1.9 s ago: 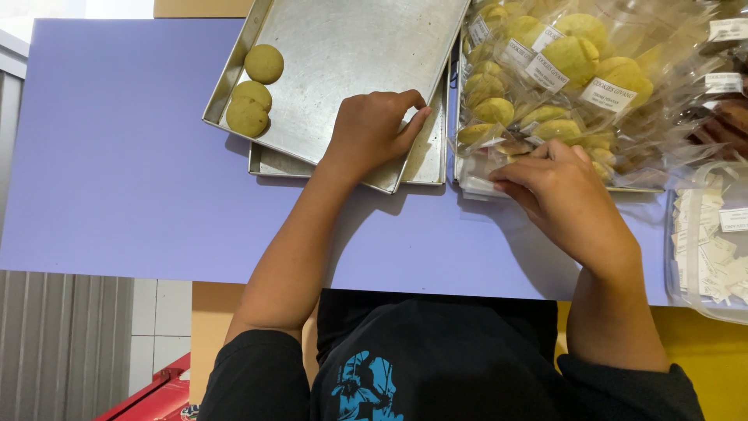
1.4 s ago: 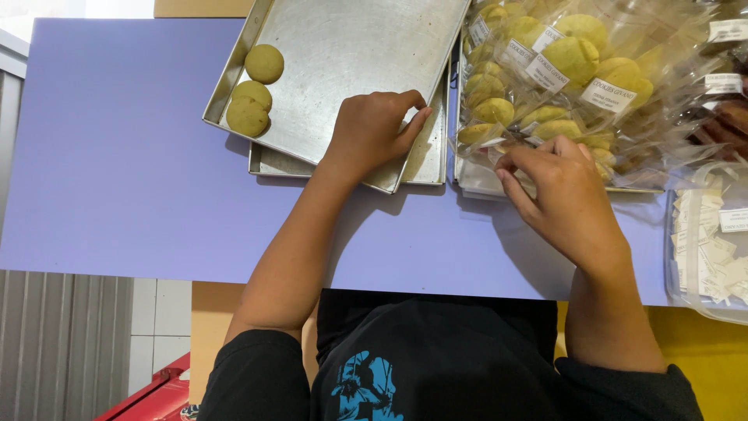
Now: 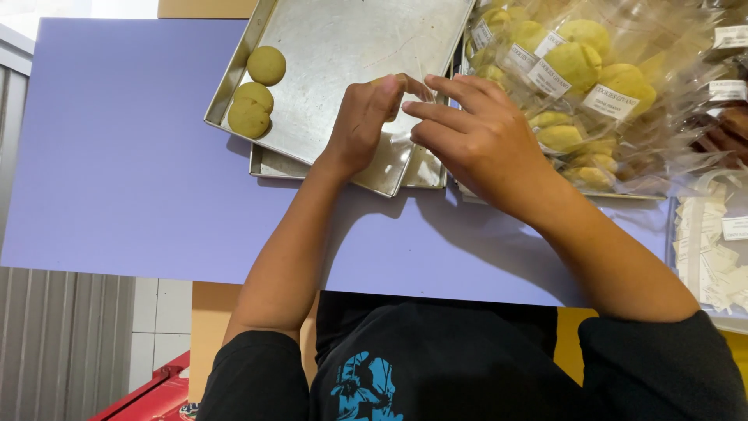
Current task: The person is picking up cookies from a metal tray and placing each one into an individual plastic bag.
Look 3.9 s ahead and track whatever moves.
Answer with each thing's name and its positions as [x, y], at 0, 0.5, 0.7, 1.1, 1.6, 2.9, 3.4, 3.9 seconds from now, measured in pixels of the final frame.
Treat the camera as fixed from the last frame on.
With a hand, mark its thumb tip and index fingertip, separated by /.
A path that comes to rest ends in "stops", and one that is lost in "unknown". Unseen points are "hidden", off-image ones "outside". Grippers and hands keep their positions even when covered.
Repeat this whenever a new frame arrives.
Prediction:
small clear plastic bag: [418, 117] [432, 89] [429, 90] [427, 106] [432, 107] [440, 115] stops
left hand: [396, 80]/[426, 106] [421, 93]/[436, 114] [428, 100]/[433, 120] [425, 103]/[416, 116] [426, 100]/[420, 113] [432, 111]/[444, 86] [435, 105]/[440, 90] [434, 112]/[443, 93]
right hand: [423, 120]/[427, 138] [480, 58]/[485, 17] [452, 87]/[457, 56] [441, 99]/[449, 94] [439, 103]/[450, 98] [485, 117]/[436, 114] [467, 129]/[456, 129] [466, 118]/[433, 109]

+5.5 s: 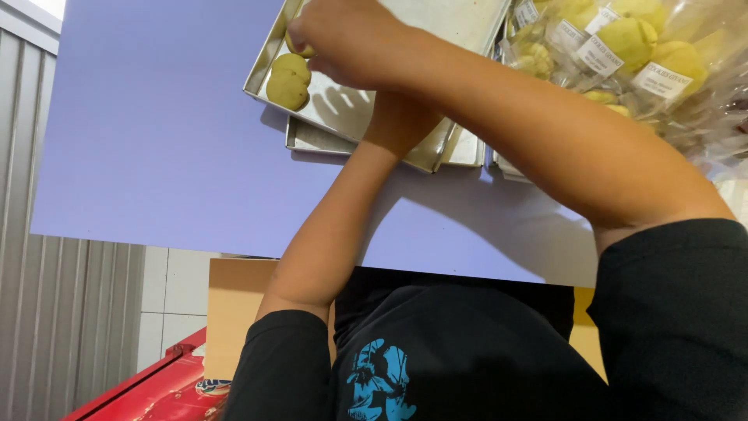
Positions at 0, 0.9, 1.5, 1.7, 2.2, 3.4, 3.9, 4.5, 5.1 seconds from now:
round green cookie: [286, 90] hidden hidden [542, 20] [514, 42] [479, 82] [470, 77] [469, 66] [474, 76]
small clear plastic bag: hidden [458, 80] [469, 64] [474, 60] [476, 66] [482, 81] [478, 75] stops
left hand: [426, 79]/[429, 91] [460, 61]/[439, 80] [467, 54]/[464, 43] [467, 53]/[469, 39] [468, 56]/[474, 38] [474, 71]/[485, 55] [480, 76]/[483, 64] [479, 70]/[479, 55] [491, 86]/[487, 69]

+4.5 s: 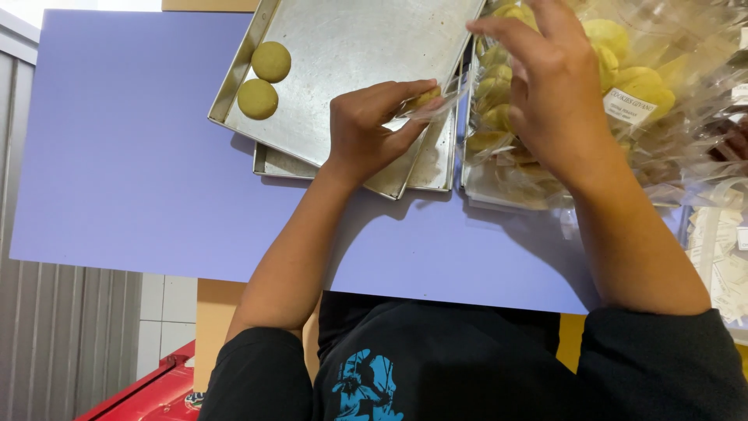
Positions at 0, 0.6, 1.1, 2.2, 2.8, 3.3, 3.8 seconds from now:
round green cookie: [423, 99] [425, 112] [433, 119] [422, 104] [416, 107] [408, 89] [407, 84]
small clear plastic bag: [432, 103] [427, 110] [429, 116] [416, 89] [412, 90] [406, 77] [408, 76]
left hand: [434, 102]/[433, 88] [446, 119]/[441, 103] [452, 136]/[436, 130] [436, 117]/[416, 134] [433, 121]/[426, 132] [433, 94]/[397, 121] [433, 87]/[409, 112]
right hand: [529, 60]/[475, 31] [438, 114]/[439, 102] [466, 90]/[458, 99] [444, 85]/[448, 89] [447, 83]/[455, 92] [665, 31]/[673, 33] unknown

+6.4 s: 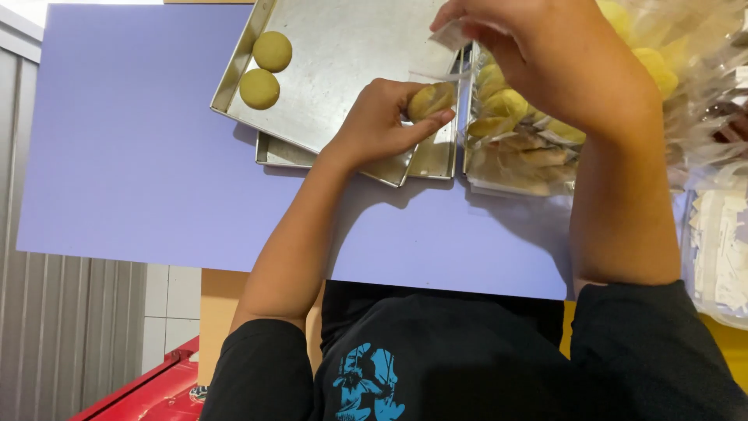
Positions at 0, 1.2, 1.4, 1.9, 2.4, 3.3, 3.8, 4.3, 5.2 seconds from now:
round green cookie: [431, 103] [429, 107] [428, 107] [424, 104] [423, 105] [430, 103] [433, 107] [596, 85] [572, 121]
small clear plastic bag: [435, 94] [430, 96] [430, 96] [426, 101] [426, 104] [425, 89] [436, 101] [595, 80] [575, 118]
white printed paper label: [450, 35] [432, 99] [431, 104] [427, 117] [424, 126] [422, 123] [430, 126] [575, 103] [562, 135]
left hand: [449, 116]/[407, 126] [442, 140]/[436, 120] [438, 134]/[431, 121] [438, 135]/[418, 126] [439, 135]/[418, 129] [431, 94]/[447, 120] [437, 105]/[402, 125] [437, 92]/[434, 91] [428, 87]/[417, 100]
right hand: [470, 34]/[451, 27] [445, 86]/[443, 80] [441, 98]/[441, 90] [444, 105]/[438, 104] [446, 120]/[442, 118] [457, 35]/[453, 46] [442, 89]/[437, 64] [627, 61]/[638, 64] [611, 113]/[623, 118]

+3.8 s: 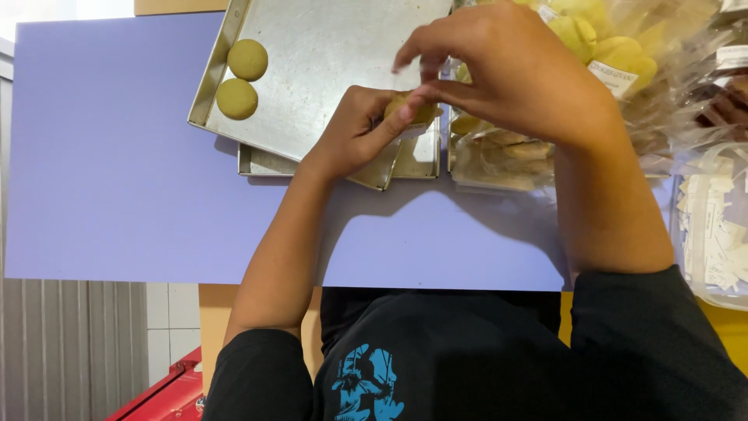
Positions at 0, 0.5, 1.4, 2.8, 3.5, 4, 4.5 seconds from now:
round green cookie: [411, 110] [575, 76] [554, 115] [543, 122] stops
small clear plastic bag: [414, 103] [574, 71] [557, 111] [545, 118] stops
white printed paper label: [409, 130] [555, 96] [545, 129] [527, 137] hidden hidden hidden
left hand: [414, 109]/[380, 131] [413, 94]/[412, 93] [406, 89]/[397, 102] stops
right hand: [417, 94]/[409, 68] [603, 51]/[614, 54] [591, 105]/[603, 109] [667, 192]/[673, 191] [483, 182]/[482, 176] [486, 184]/[486, 178] [492, 184]/[490, 179]

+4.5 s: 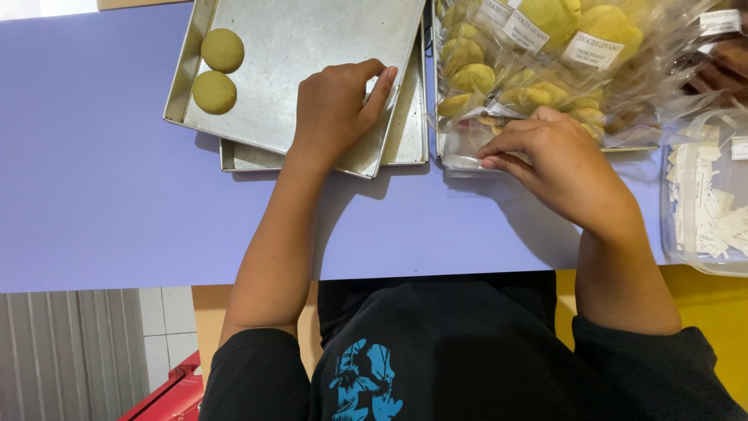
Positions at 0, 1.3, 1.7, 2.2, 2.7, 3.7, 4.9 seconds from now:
left hand: [390, 72]/[381, 90] [389, 72]/[382, 88] [388, 71]/[381, 88] [389, 71]/[380, 90] [389, 71]/[379, 91] [362, 62]/[384, 101] [376, 72]/[363, 88]
right hand: [483, 165]/[480, 159] [486, 155]/[476, 148] [484, 160]/[473, 138] [483, 169]/[459, 142] [471, 144]/[465, 130] outside [223, 47]/[232, 49]

